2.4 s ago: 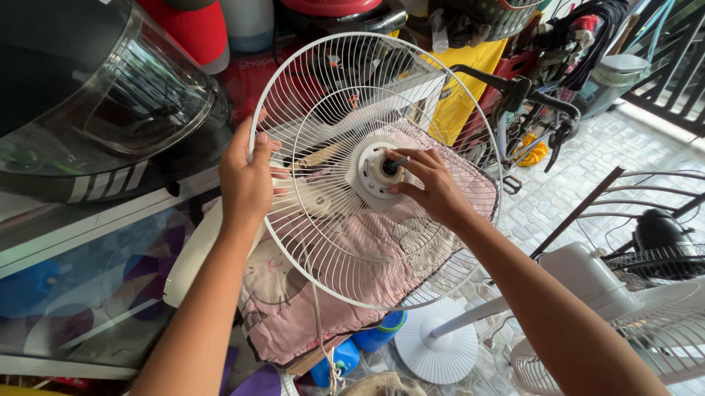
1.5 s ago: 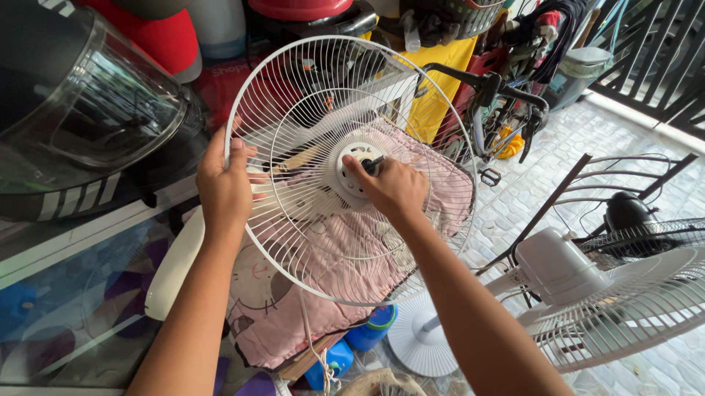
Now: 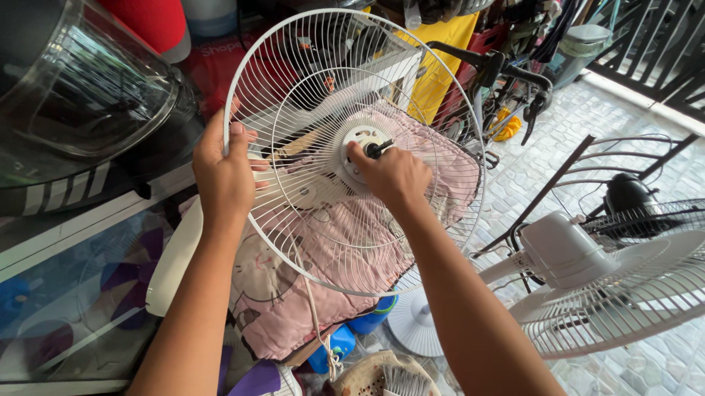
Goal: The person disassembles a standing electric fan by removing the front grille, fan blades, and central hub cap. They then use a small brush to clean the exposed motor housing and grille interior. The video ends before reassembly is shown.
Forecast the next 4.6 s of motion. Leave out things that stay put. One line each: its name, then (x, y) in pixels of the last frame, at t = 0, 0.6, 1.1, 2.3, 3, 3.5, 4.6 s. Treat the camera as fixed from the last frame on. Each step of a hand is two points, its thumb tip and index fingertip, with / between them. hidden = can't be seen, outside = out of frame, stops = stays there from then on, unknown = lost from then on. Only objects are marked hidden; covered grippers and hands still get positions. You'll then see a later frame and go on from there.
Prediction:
left hand: (238, 123)/(239, 99) (237, 122)/(237, 99) (239, 123)/(240, 98) (237, 128)/(237, 104) (361, 169)/(356, 119) (370, 174)/(371, 141) (356, 168)/(348, 144)
right hand: (349, 146)/(385, 174) (358, 158)/(390, 147) (357, 158)/(373, 142) (352, 148)/(380, 169) (376, 179)/(388, 173) (386, 180)/(394, 167) (366, 175)/(392, 144)

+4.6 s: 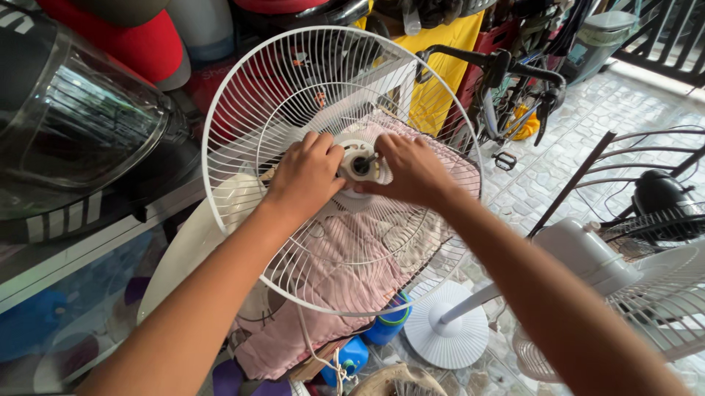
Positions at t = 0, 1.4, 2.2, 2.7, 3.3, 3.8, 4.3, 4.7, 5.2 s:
white electric fan with wire rear grille: (337, 172) (330, 170) (328, 171) (327, 175) (320, 171) (315, 170) stops
left hand: (344, 185)/(334, 161) (279, 158)/(264, 126) (206, 128)/(228, 129) (206, 136)/(229, 134) (201, 137)/(226, 132) (203, 135)/(227, 128) (207, 137)/(229, 132) (202, 141)/(226, 132) (201, 138)/(225, 129)
right hand: (354, 192)/(381, 158) (356, 192)/(342, 156) (337, 169)/(366, 146) (332, 165)/(371, 142) (331, 163)/(372, 162) (336, 163)/(373, 161) (336, 166)/(371, 205) (333, 166)/(362, 195) (339, 180)/(346, 150)

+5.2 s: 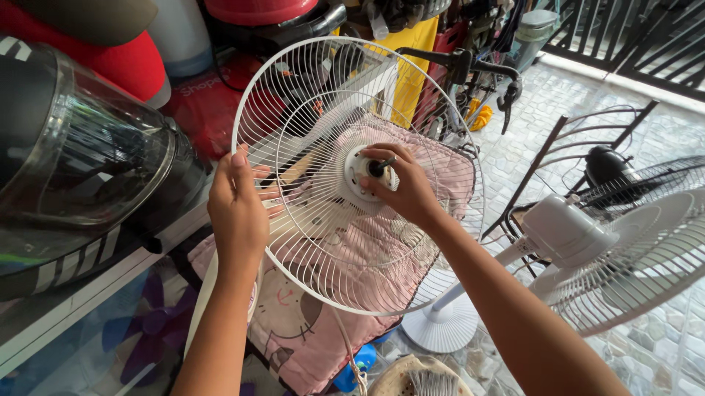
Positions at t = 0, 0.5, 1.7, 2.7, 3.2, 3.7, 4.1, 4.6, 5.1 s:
white electric fan with wire rear grille: (346, 176) (343, 177) (353, 184) (360, 192) (372, 197) (372, 195) (370, 196) (373, 189) (371, 189)
cream plastic lock nut: (376, 169) (374, 167) (387, 185) (396, 199) (402, 206) (405, 202) (399, 205) stops
left hand: (236, 155)/(249, 145) (236, 155)/(249, 145) (257, 202)/(257, 174) (276, 218)/(272, 187) (318, 229)/(302, 193) (367, 245)/(309, 183) (329, 211)/(314, 166) stops
right hand: (361, 183)/(365, 154) (358, 174)/(387, 148) (367, 181)/(405, 183) (378, 198)/(405, 194) (391, 206)/(413, 202) (404, 206)/(414, 204) (392, 200)/(405, 228) (386, 200)/(407, 222) (385, 202)/(408, 224)

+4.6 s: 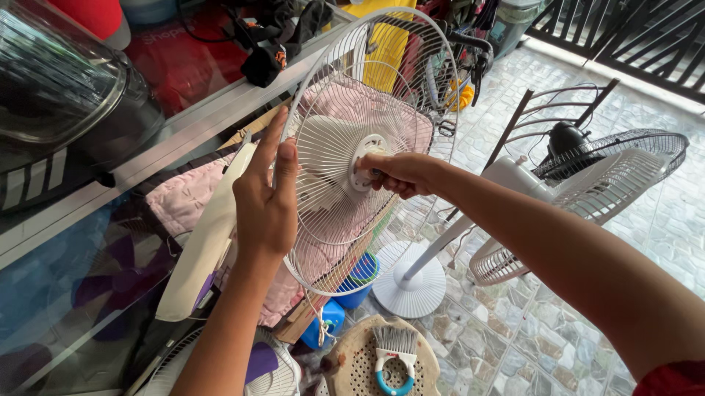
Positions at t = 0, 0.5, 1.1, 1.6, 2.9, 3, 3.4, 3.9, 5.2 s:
white electric fan with wire rear grille: (348, 157) (346, 157) (349, 157) (342, 162) (297, 199) (297, 199) (297, 199) (297, 199) (336, 153)
cream plastic lock nut: (371, 166) (372, 165) (374, 164) (373, 168) hidden hidden hidden hidden (389, 173)
small white brush with teal loop handle: (394, 359) (394, 359) (394, 359) (394, 359) (394, 344) (392, 338) (386, 340) (383, 327) (385, 222)
left hand: (290, 146)/(282, 111) (290, 146)/(281, 112) (291, 151)/(282, 113) (290, 147)/(281, 116) (360, 350)/(356, 345) (359, 350)/(354, 347) (359, 347)/(353, 343) (374, 316)/(376, 322) (285, 150)/(273, 113)
right hand: (359, 165)/(378, 187) (357, 166)/(379, 189) (365, 166)/(393, 164) (359, 176)/(390, 161) (395, 393)/(392, 380) (390, 389)/(387, 369) (391, 381)/(385, 367) (388, 347)/(388, 333) (374, 247)/(370, 240)

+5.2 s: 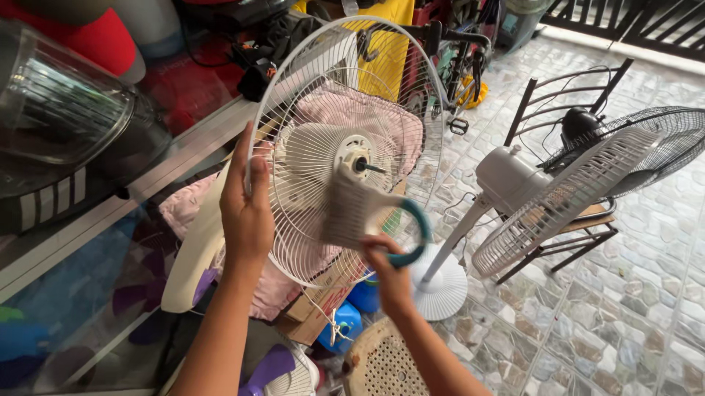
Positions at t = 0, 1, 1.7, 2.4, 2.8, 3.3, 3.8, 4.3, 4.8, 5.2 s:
white electric fan with wire rear grille: (331, 157) (332, 160) (332, 165) (335, 175) (335, 175) (330, 176) (333, 179) (331, 172) (333, 166) (330, 165)
small white brush with teal loop handle: (372, 220) (348, 198) (308, 208) (397, 139) (396, 129) (447, 116) (439, 124) (430, 145) (442, 167) (413, 219)
left hand: (260, 157)/(251, 125) (258, 165)/(260, 139) (247, 171)/(260, 144) (274, 116)/(285, 96) (276, 114)/(288, 95) (311, 91)/(290, 64) (319, 73)/(309, 61) (310, 67)/(304, 57) (292, 82)/(289, 70) (259, 178)/(274, 158)
right hand: (367, 246)/(363, 239) (351, 223)/(348, 224) (316, 243)/(310, 237) (374, 145)/(368, 137) (373, 131)/(370, 127) (440, 132)/(448, 125) (427, 142)/(429, 136) (425, 169)/(424, 162) (434, 181)/(434, 172) (410, 227)/(406, 217)

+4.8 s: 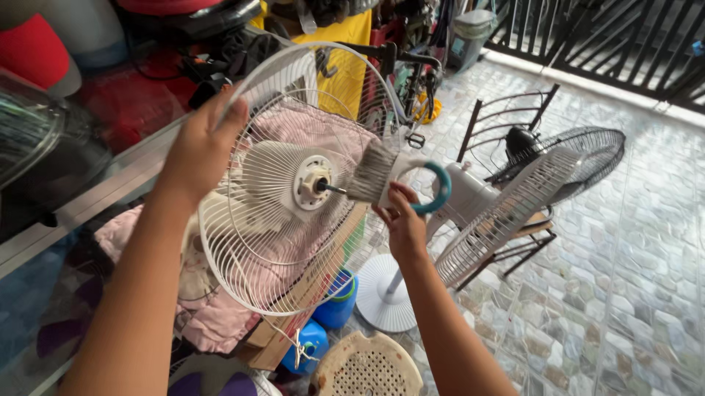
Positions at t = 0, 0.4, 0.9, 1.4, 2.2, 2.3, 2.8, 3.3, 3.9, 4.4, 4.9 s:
white electric fan with wire rear grille: (293, 180) (281, 186) (279, 184) (278, 181) (280, 179) (278, 179) (276, 180) (275, 181) (277, 183) (279, 179) (265, 189)
small white brush with teal loop handle: (398, 180) (375, 229) (331, 247) (302, 267) (361, 239) (366, 247) (377, 249) (386, 229) (351, 170) (362, 227) (354, 259)
left hand: (244, 99)/(243, 86) (210, 197)/(228, 176) (207, 195)/(230, 175) (199, 195)/(234, 174) (202, 192)/(236, 166) (201, 191)/(234, 170) (199, 192)/(235, 171) (201, 193)/(234, 172) (203, 200)/(233, 177) (205, 193)/(229, 174) (224, 201)/(162, 181)
right hand: (393, 194)/(392, 185) (371, 239)/(367, 230) (330, 269)/(324, 264) (316, 287)/(309, 280) (360, 252)/(357, 243) (361, 254)/(358, 247) (373, 254)/(371, 248) (376, 242)/(377, 233) (346, 187)/(351, 179) (377, 205)/(377, 198) (351, 233)/(352, 243)

